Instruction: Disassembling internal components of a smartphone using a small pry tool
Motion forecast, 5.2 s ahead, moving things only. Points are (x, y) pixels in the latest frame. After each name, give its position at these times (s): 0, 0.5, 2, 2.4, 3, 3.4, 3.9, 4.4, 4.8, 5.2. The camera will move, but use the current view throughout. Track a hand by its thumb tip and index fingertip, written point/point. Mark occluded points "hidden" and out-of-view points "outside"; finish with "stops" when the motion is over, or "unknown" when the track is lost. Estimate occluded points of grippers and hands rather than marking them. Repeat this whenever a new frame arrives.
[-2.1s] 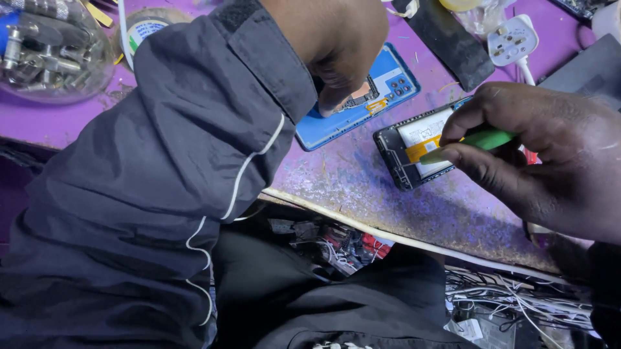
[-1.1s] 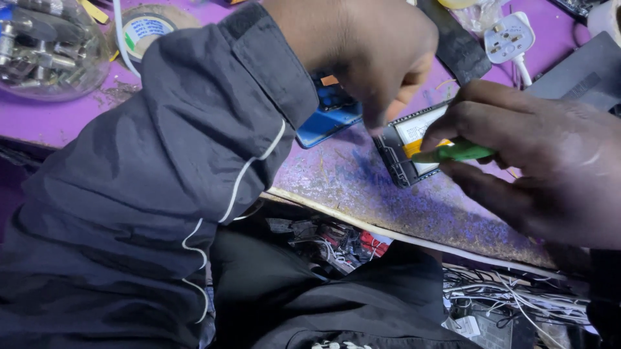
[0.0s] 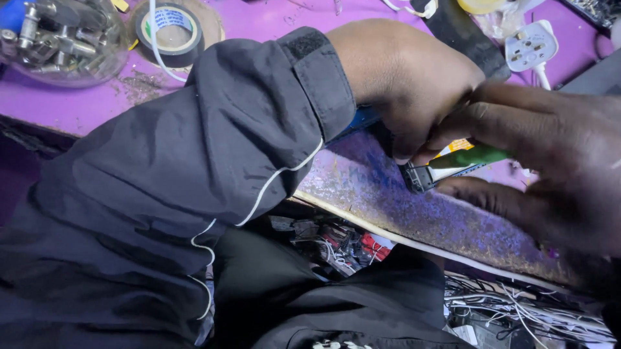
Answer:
green precision screwdriver: (467, 157) (469, 158) (483, 110) (484, 108) (480, 119) (480, 127) (479, 138) (481, 135) (477, 140) (498, 121)
right hand: (454, 176)/(423, 149) (456, 168)/(440, 148) (470, 118)/(463, 116) (469, 115)/(461, 112) (460, 139)/(450, 119) (469, 135)/(439, 110) (465, 151)/(433, 125) (471, 145)/(432, 130) (480, 162)/(449, 134) (464, 129)/(444, 118)

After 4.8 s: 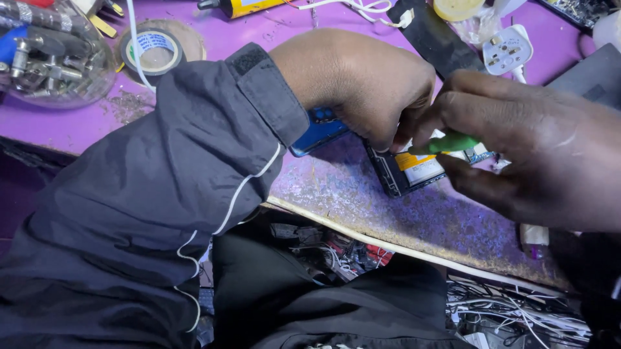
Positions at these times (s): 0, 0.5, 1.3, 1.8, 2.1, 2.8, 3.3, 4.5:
green precision screwdriver: (445, 144) (462, 126) (506, 112) (529, 103) (500, 110) (442, 125) (438, 126) (443, 119)
left hand: (382, 139)/(389, 151) (382, 139)/(391, 151) (392, 152)/(388, 150) (393, 147)/(397, 139) (360, 115)/(341, 98) (353, 131)/(342, 119) (368, 150)/(369, 129) (375, 142)/(383, 125)
right hand: (452, 166)/(418, 140) (430, 135)/(413, 124) (451, 133)/(452, 124) (503, 108)/(491, 109) (471, 123)/(457, 116) (416, 146)/(422, 134) (411, 148)/(418, 136) (419, 137)/(424, 126)

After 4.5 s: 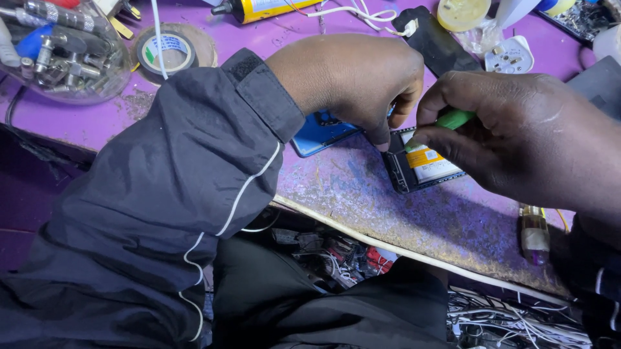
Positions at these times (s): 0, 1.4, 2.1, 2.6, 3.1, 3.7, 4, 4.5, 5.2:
green precision screwdriver: (445, 124) (439, 133) (442, 139) (451, 129) (443, 139) (485, 120) (482, 119) (457, 104) (452, 103)
left hand: (378, 146)/(386, 130) (379, 149)/(388, 128) (375, 144)/(391, 133) (379, 149)/(393, 151) (381, 152)/(392, 150) (382, 141)/(387, 161) (372, 101)/(366, 118) (329, 124)/(326, 97) (367, 138)/(396, 128)
right hand: (421, 142)/(427, 131) (433, 136)/(411, 112) (434, 148)/(403, 132) (425, 135)/(405, 122) (425, 155)/(409, 136) (449, 124)/(451, 127) (445, 126)/(449, 119) (433, 115)/(440, 106) (434, 114)/(436, 102)

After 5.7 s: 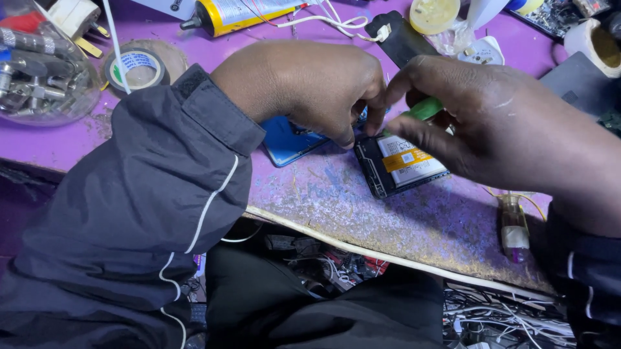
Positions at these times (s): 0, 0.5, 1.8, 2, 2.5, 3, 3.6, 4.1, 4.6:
green precision screwdriver: (417, 113) (416, 110) (412, 115) (418, 110) (418, 116) (424, 108) (441, 98) (418, 110) (415, 114)
left hand: (344, 141)/(370, 136) (346, 140)/(367, 135) (348, 141)/(370, 134) (348, 140)/(369, 133) (357, 129)/(366, 139) (363, 131)/(362, 135) (362, 124)/(365, 134) (320, 123)/(301, 110) (309, 120)/(316, 132)
right hand: (396, 126)/(390, 102) (396, 116)/(387, 104) (405, 112)/(393, 99) (402, 118)/(399, 102) (417, 125)/(391, 110) (401, 118)/(395, 108) (432, 115)/(419, 97) (394, 129)/(395, 116) (392, 132)/(395, 119)

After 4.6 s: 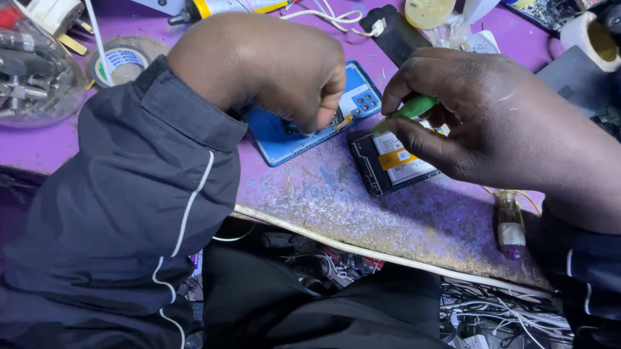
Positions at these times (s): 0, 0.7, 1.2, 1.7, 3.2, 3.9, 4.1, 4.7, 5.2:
green precision screwdriver: (408, 111) hidden hidden (387, 118) (378, 127) (379, 125) (399, 112) (399, 113) (451, 85)
left hand: (301, 118)/(309, 130) (327, 130)/(355, 132) (332, 135)/(351, 130) (333, 137)/(358, 131) (335, 137)/(347, 136) (351, 129)/(347, 131) (354, 133)/(352, 132) (350, 134)/(352, 137) (347, 119)/(352, 136)
right hand: (386, 130)/(389, 116) (374, 123)/(367, 115) (373, 120)/(362, 111) (386, 111)/(359, 107) (377, 106)/(362, 113) (387, 112)/(366, 109) (386, 127)/(370, 111) (393, 106)/(377, 105) (450, 77)/(428, 77)

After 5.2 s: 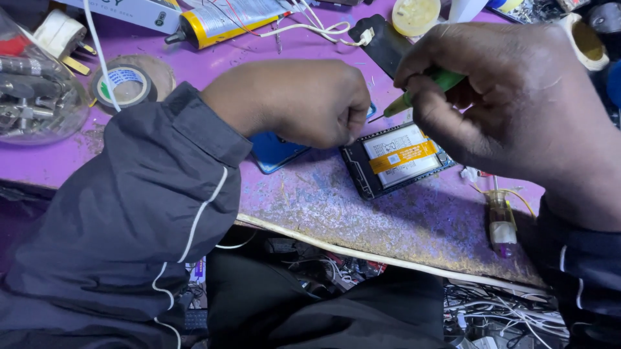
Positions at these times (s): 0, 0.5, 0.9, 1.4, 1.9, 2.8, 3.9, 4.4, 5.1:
green precision screwdriver: (427, 91) (460, 76) (470, 74) (499, 52) (534, 42) (499, 88) (438, 138) stops
opened smartphone body with exposed battery: (402, 156) (402, 156) (402, 156) (408, 151) (407, 149) (392, 138) (373, 118) (389, 127) (383, 123)
left hand: (336, 125)/(342, 141) (270, 133)/(271, 145) (270, 124)/(275, 129) (392, 198)/(386, 132) (392, 190)/(386, 134) (417, 193)/(390, 139) (355, 150)/(372, 108) (356, 158)/(401, 134) (354, 149)/(387, 121)
right hand: (427, 83)/(406, 84) (444, 71)/(436, 74) (446, 62)/(446, 68) (457, 66)/(480, 50) (500, 54)/(513, 43) (483, 92)/(477, 91) (496, 253)/(486, 205) (381, 223)/(394, 204) (380, 219)/(395, 196)

